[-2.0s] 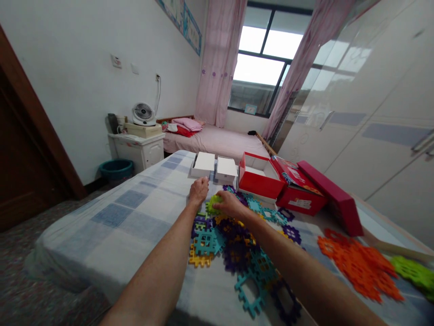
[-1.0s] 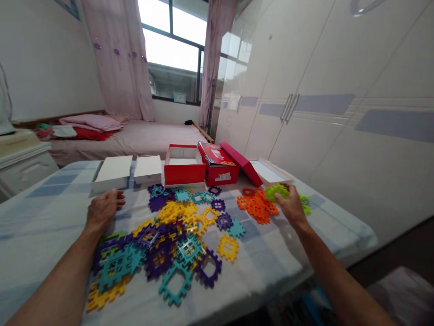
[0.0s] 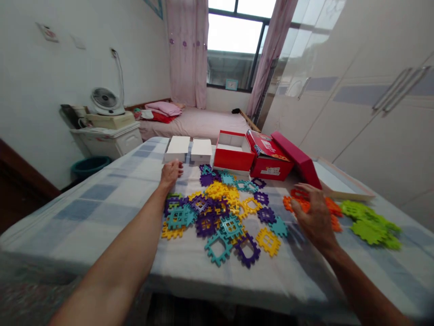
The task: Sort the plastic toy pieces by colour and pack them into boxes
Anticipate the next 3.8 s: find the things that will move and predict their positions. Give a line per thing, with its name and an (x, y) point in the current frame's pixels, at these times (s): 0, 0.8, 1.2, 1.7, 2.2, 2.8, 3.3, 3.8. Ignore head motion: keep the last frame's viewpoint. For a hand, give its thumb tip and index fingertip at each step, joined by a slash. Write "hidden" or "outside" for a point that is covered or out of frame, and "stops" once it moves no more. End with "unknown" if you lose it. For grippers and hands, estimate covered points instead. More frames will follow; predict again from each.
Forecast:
lime green frame piece: (174, 197) hidden hidden hidden hidden (225, 192) (326, 203) (365, 211)
purple toy piece: hidden hidden hidden (198, 192) (194, 194) (226, 188) (208, 178) hidden
left hand: (177, 160)/(182, 165) (196, 209)/(193, 194) (196, 181)/(200, 177) (198, 192)/(197, 192) (193, 191)/(194, 189) (229, 190)/(232, 189) (213, 176)/(214, 173) unknown
right hand: (297, 200)/(297, 187) (273, 207)/(269, 193) (274, 206)/(270, 194) (276, 206)/(271, 195) (275, 205)/(271, 195) (244, 203)/(237, 195) (338, 207)/(334, 198) (378, 211)/(376, 206)

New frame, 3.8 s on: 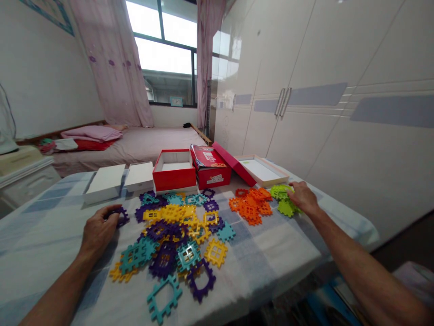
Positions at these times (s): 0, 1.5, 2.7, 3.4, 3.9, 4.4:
bunch of yellow frame pieces: (216, 253) (213, 255) (197, 229) (211, 216) (210, 216) (205, 234)
right hand: (288, 189)/(287, 185) (216, 266)/(206, 245) (196, 226)/(196, 215) (213, 215)/(213, 211) (212, 214)/(212, 207) (211, 233)/(207, 214)

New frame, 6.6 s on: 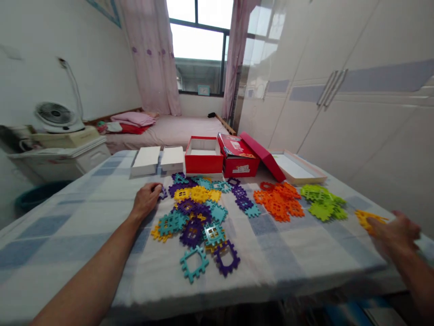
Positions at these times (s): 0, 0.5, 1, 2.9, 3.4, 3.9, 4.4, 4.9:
bunch of yellow toy pieces: (199, 194) (199, 194) (213, 189) (217, 187) (212, 189) (210, 184) (212, 178) (207, 185)
left hand: (161, 186)/(163, 187) (168, 186)/(171, 184) (185, 195)/(187, 190) (179, 193)/(186, 185) (180, 194)/(186, 184) (178, 193)/(185, 183) (182, 190)/(183, 180) (182, 189)/(183, 180)

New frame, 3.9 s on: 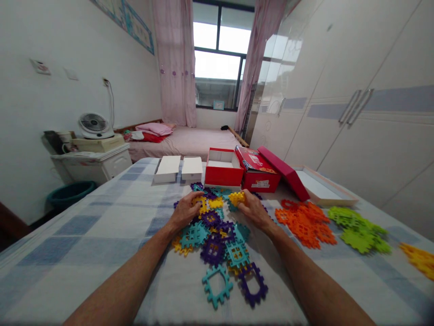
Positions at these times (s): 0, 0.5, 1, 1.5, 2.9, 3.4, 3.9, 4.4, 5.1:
bunch of yellow toy pieces: (237, 198) (243, 193) (237, 199) (215, 198) (429, 253) (390, 238) stops
small stack of yellow pieces: hidden hidden hidden hidden (214, 203) (214, 203) (214, 203) (226, 199) (223, 199)
right hand: (240, 201)/(242, 199) (243, 195)/(242, 192) (241, 199)/(239, 196) (223, 199)/(223, 192) (408, 240)/(404, 234) (361, 215)/(350, 204) (218, 201)/(224, 208) (231, 196)/(230, 197) (227, 195)/(224, 195)

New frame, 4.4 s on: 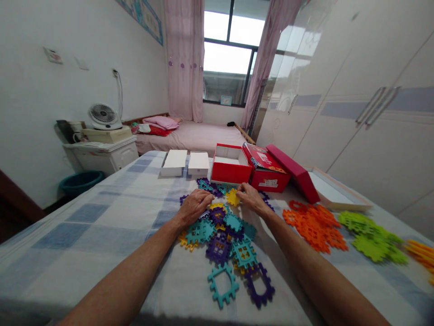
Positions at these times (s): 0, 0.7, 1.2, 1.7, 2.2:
left hand: (212, 196)/(215, 203) (207, 192)/(212, 199) (207, 191)/(212, 198) (215, 209)/(219, 201) (215, 203)/(218, 195)

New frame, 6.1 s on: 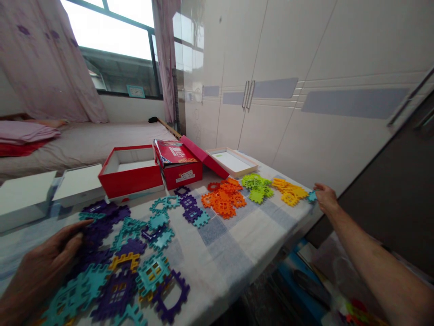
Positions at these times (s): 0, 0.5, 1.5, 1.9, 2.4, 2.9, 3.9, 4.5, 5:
yellow frame piece: (125, 262) (125, 262) (110, 267) (116, 240) (85, 256) outside (104, 246) (280, 190) (266, 212)
yellow grid piece: outside outside outside outside outside outside (107, 248) (280, 193) (270, 213)

